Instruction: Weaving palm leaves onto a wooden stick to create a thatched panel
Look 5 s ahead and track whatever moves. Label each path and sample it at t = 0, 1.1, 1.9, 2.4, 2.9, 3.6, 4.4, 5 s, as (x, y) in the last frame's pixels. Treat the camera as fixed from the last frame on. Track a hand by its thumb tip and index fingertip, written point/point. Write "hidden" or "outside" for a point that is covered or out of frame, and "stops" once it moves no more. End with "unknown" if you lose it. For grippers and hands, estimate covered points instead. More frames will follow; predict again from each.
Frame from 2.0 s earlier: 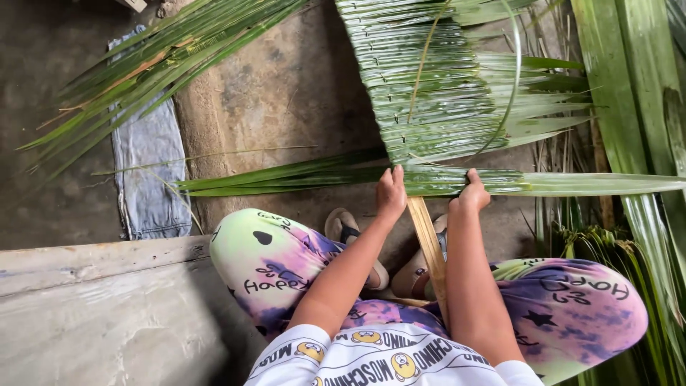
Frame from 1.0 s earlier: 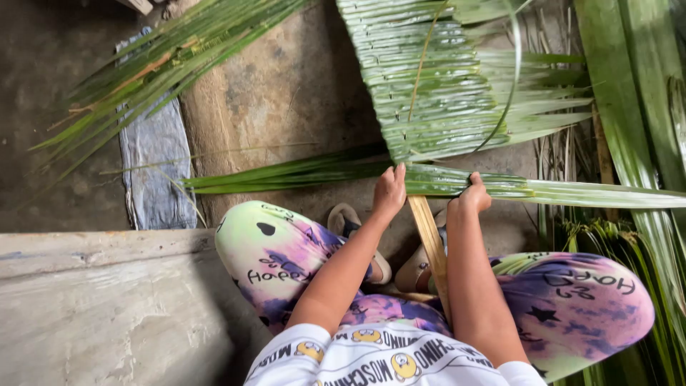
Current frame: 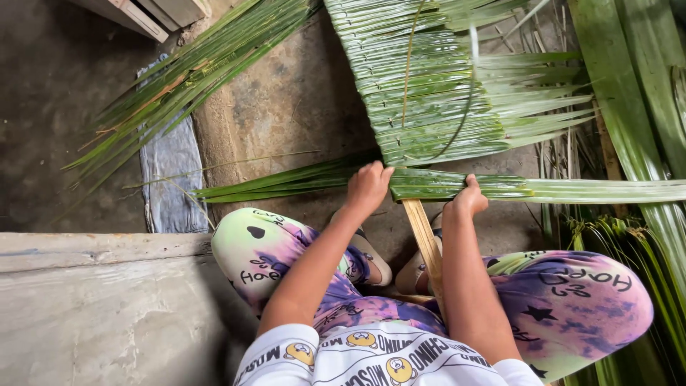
thatched palm panel on wooden stick: (427, 84) (425, 81) (425, 86) (429, 90) (435, 89) (433, 95) (430, 97) (426, 96)
long folded palm leaf: (512, 189) (516, 191) (512, 194) (506, 177) (505, 175) (507, 168) (504, 172) (505, 166)
left hand: (392, 173)/(384, 174) (399, 185)/(396, 180) (391, 170)/(397, 181) (392, 170)/(398, 181) (393, 166)/(399, 179) (392, 167)/(397, 178) (394, 169)/(400, 186) (390, 164)/(391, 170)
right hand: (474, 173)/(479, 187) (480, 175)/(486, 190) (479, 176)/(485, 190) (478, 166)/(484, 180) (475, 162)/(483, 176) (474, 158)/(480, 170) (475, 160)/(477, 174) (471, 152)/(471, 167)

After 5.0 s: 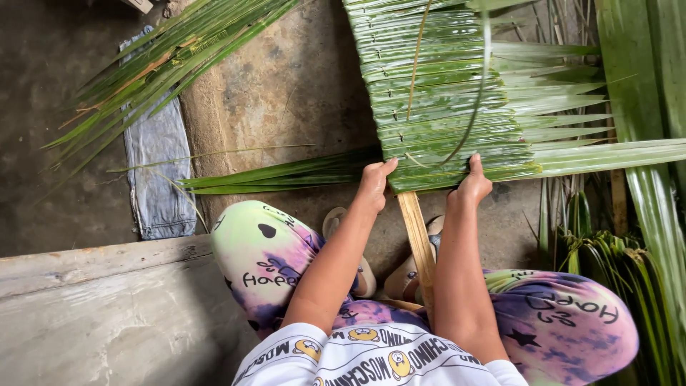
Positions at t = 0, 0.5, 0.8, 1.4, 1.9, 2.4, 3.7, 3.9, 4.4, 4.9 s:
thatched palm panel on wooden stick: (437, 86) (426, 80) (424, 81) (426, 81) (446, 87) (422, 46) (433, 38) (428, 33) (416, 27) (419, 35)
long folded palm leaf: (514, 166) (513, 161) (511, 160) (516, 158) (530, 146) (494, 143) (507, 149) (505, 148) (503, 143) (498, 147)
thin stitching strip: (487, 59) (487, 59) (487, 59) (487, 59) (487, 59) (395, 27) outside outside outside outside
left hand: (394, 157)/(395, 162) (408, 161)/(396, 157) (405, 163)/(393, 155) (404, 160)/(392, 151) (381, 121)/(365, 107) (376, 101)/(376, 92) (383, 111)/(384, 105) (384, 111)/(385, 106) (385, 115)/(383, 113) (385, 117)/(385, 115)
right hand: (480, 149)/(478, 164) (463, 147)/(465, 161) (460, 146)/(467, 161) (422, 153)/(424, 164) (429, 141)/(433, 152) (394, 141)/(397, 162) (404, 146)/(407, 165) (403, 145)/(408, 165) (404, 151)/(407, 163) (408, 158)/(407, 161)

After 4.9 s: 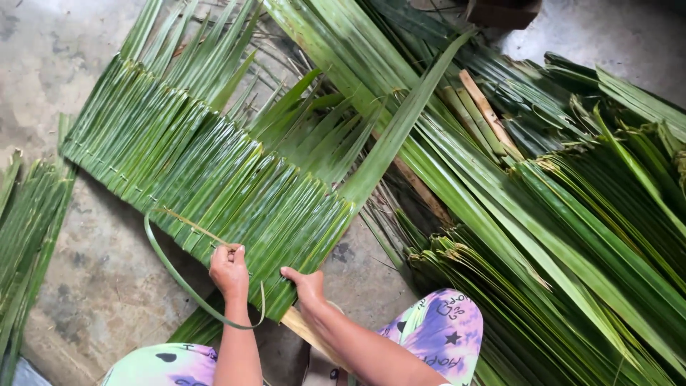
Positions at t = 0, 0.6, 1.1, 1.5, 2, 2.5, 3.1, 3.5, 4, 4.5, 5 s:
thatched palm panel on wooden stick: (209, 177) (209, 184) (208, 201) (213, 207) (219, 206) (248, 194) (244, 201) (246, 203) (249, 194) (246, 199) (253, 195)
long folded palm leaf: (345, 204) (345, 205) (344, 210) (349, 211) (362, 215) (364, 202) (357, 209) (354, 205) (357, 200) (354, 205) (356, 199)
thin stitching strip: (149, 227) (178, 219) (201, 199) (196, 169) (252, 128) (229, 151) (254, 159) (266, 154) (261, 158) (235, 150) (288, 275)
left hand: (241, 250)/(239, 250) (239, 253)/(240, 250) (246, 254)/(245, 252) (243, 250)/(241, 251) (245, 245)/(245, 245) (254, 241)/(254, 243) (265, 288)/(264, 288) (280, 281)/(279, 282) (236, 271)/(226, 270) (225, 227)/(228, 231) (264, 277)/(257, 280)
right hand: (285, 272)/(288, 271) (286, 273)/(289, 272) (289, 274)/(296, 277) (282, 272)/(297, 274) (296, 260)/(311, 259) (302, 251)/(317, 252) (300, 246)/(315, 247) (296, 245)/(312, 245) (299, 243)/(314, 243) (297, 250)/(310, 248) (296, 240)/(311, 239)

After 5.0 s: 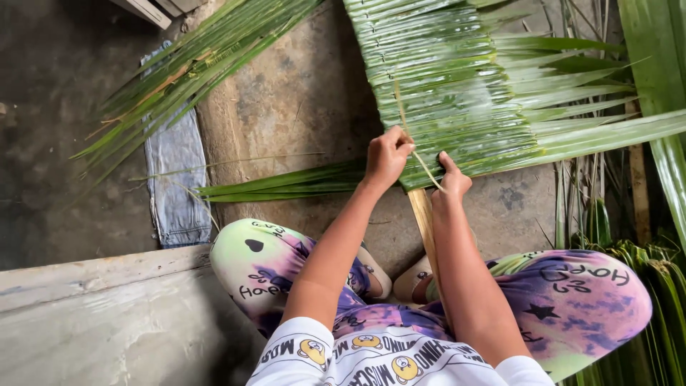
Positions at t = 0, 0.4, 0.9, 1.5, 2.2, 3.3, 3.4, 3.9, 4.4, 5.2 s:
thin stitching strip: (423, 166) (430, 172) (480, 132) (466, 103) (522, 141) (478, 103) (503, 150) (481, 136) (492, 142) (502, 152)
left hand: (413, 149)/(408, 145) (417, 150)/(409, 150) (419, 151)/(411, 151) (416, 147)/(407, 148) (421, 152)/(416, 151) (385, 159)/(387, 157) (394, 171)/(401, 170) (397, 202)/(398, 193) (411, 182)/(413, 185) (412, 182)/(414, 185)

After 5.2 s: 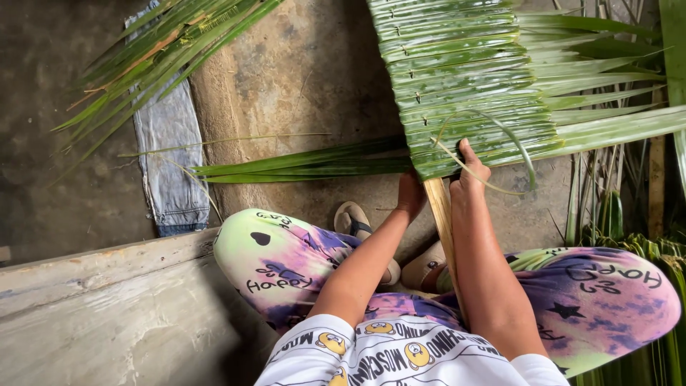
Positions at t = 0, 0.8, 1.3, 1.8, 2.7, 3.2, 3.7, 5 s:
thatched palm panel on wooden stick: (461, 80) (460, 75) (464, 65) (462, 65) (460, 63) (447, 66) (452, 65) (444, 54)
long folded palm leaf: (552, 142) (550, 136) (550, 133) (549, 137) (549, 134) (543, 132) (552, 137) (539, 134)
thin stitching strip: (517, 143) (498, 130) (453, 131) (425, 55) (471, 80) (511, 110) (452, 62) (583, 60)
left hand: (421, 170)/(423, 174) (439, 152)/(434, 149) (475, 103)/(481, 109) outside (438, 160)/(443, 149) (485, 214)/(482, 212) (484, 168)/(482, 174) (448, 227)/(438, 187)
right hand: (466, 135)/(464, 144) (463, 131)/(463, 143) (458, 135)/(456, 144) (458, 135)/(463, 151) (462, 133)/(465, 147) (454, 133)/(455, 148) (461, 127)/(463, 141) (476, 122)/(462, 134)

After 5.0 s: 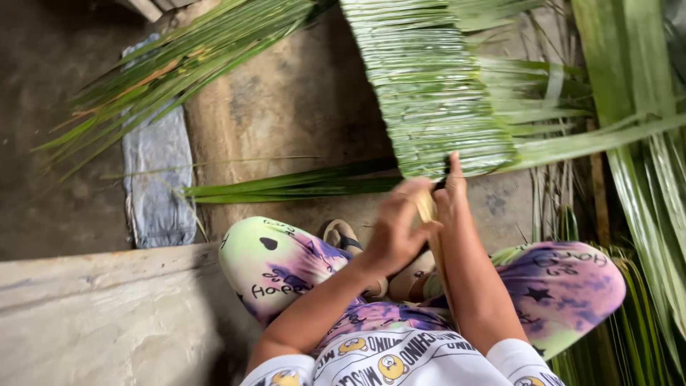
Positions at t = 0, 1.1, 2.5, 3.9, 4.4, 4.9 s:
thatched palm panel on wooden stick: (429, 80) (451, 81) (443, 61) stops
long folded palm leaf: (512, 155) (530, 148) (536, 151) stops
long green palm leaf: hidden hidden hidden (641, 357) (637, 331) (613, 316)
left hand: (440, 225)/(430, 188) (380, 220)/(398, 210) (357, 211)/(371, 192) (346, 214)/(358, 195) stops
right hand: (457, 142)/(444, 154) (451, 216)/(445, 229) (559, 332)/(582, 330) (653, 348)/(658, 342) (610, 319)/(648, 312) (590, 310)/(626, 302)

